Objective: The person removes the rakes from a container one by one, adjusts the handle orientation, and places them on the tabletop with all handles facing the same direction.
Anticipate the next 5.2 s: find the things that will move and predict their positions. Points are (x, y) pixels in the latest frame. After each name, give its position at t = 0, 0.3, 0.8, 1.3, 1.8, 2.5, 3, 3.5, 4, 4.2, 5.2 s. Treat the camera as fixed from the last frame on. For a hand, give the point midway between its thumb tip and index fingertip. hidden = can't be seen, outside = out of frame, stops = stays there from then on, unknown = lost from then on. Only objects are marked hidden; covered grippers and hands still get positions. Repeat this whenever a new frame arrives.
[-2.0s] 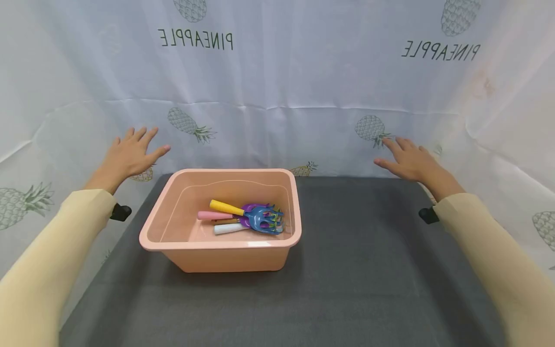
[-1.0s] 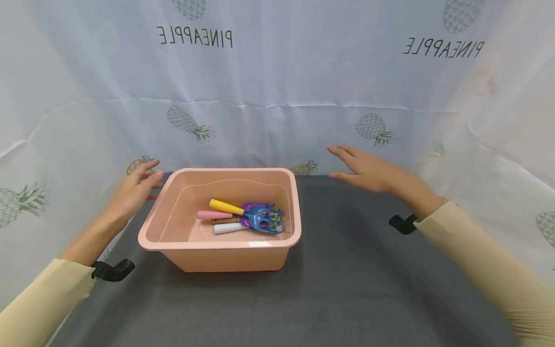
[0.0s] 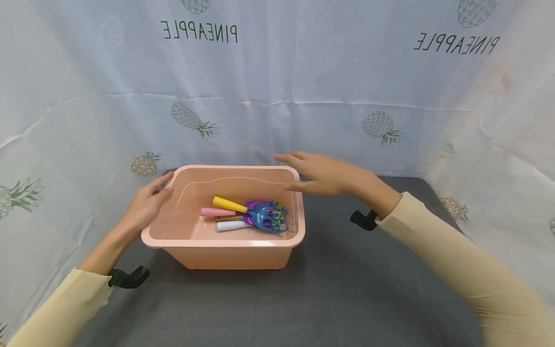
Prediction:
right hand: (276, 173) (261, 177) (242, 184) (220, 187) (219, 195) (215, 201) (215, 204) (219, 208) (218, 207) (218, 206) (217, 201)

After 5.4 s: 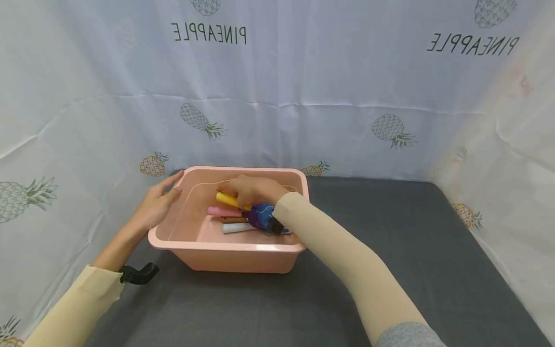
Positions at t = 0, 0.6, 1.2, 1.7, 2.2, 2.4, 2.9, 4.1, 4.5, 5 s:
blue rake with yellow handle: (253, 211) (250, 209) (243, 195) (268, 184) (309, 185) (320, 183) (349, 182) (351, 203) stops
right hand: (225, 200) (223, 200) (216, 186) (235, 172) (271, 171) (282, 171) (320, 170) (332, 196) stops

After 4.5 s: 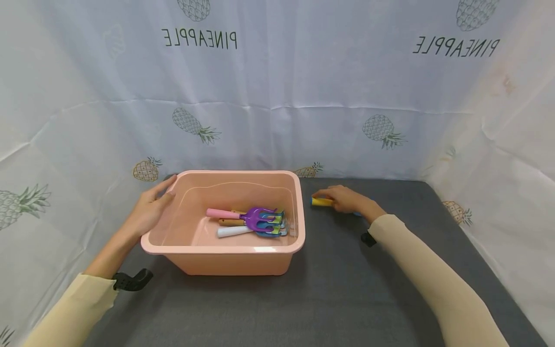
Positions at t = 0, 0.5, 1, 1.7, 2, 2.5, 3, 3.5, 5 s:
right hand: (324, 200) (324, 201) (324, 201) (324, 201) (324, 196) (322, 179) (297, 162) (239, 173) (208, 213)

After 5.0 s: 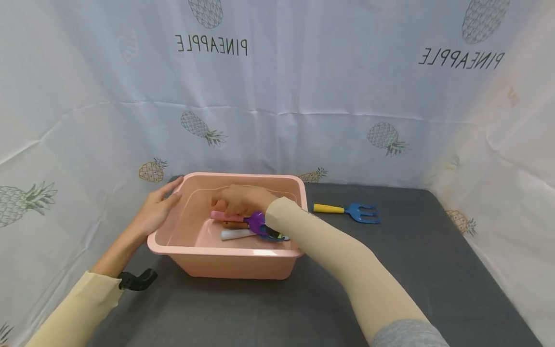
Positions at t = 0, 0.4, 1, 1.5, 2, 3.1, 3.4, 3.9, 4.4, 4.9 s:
purple rake with pink handle: (249, 221) (249, 221) (249, 222) (248, 223) (247, 221) (244, 214) (245, 213) (244, 207) (243, 201) (250, 184)
right hand: (215, 214) (211, 218) (221, 222) (223, 219) (219, 215) (216, 209) (217, 207) (215, 202) (212, 195) (219, 178)

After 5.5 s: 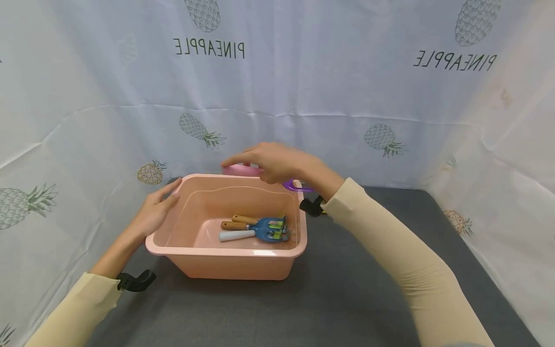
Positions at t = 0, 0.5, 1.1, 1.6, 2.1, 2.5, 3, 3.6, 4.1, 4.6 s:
purple rake with pink handle: (271, 177) (304, 175) (348, 185) (356, 206) (354, 230) (351, 234) stops
right hand: (242, 169) (264, 172) (316, 177) (331, 197) (330, 221) (329, 227) (328, 230) (328, 230) (329, 230) (333, 210)

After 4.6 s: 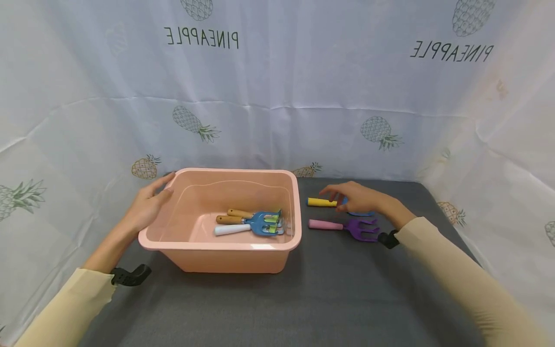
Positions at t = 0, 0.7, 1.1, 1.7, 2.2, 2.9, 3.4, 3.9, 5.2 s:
right hand: (329, 204) (306, 179) (284, 175) (250, 180) (226, 195) (219, 212) (218, 216) (221, 220) (219, 225)

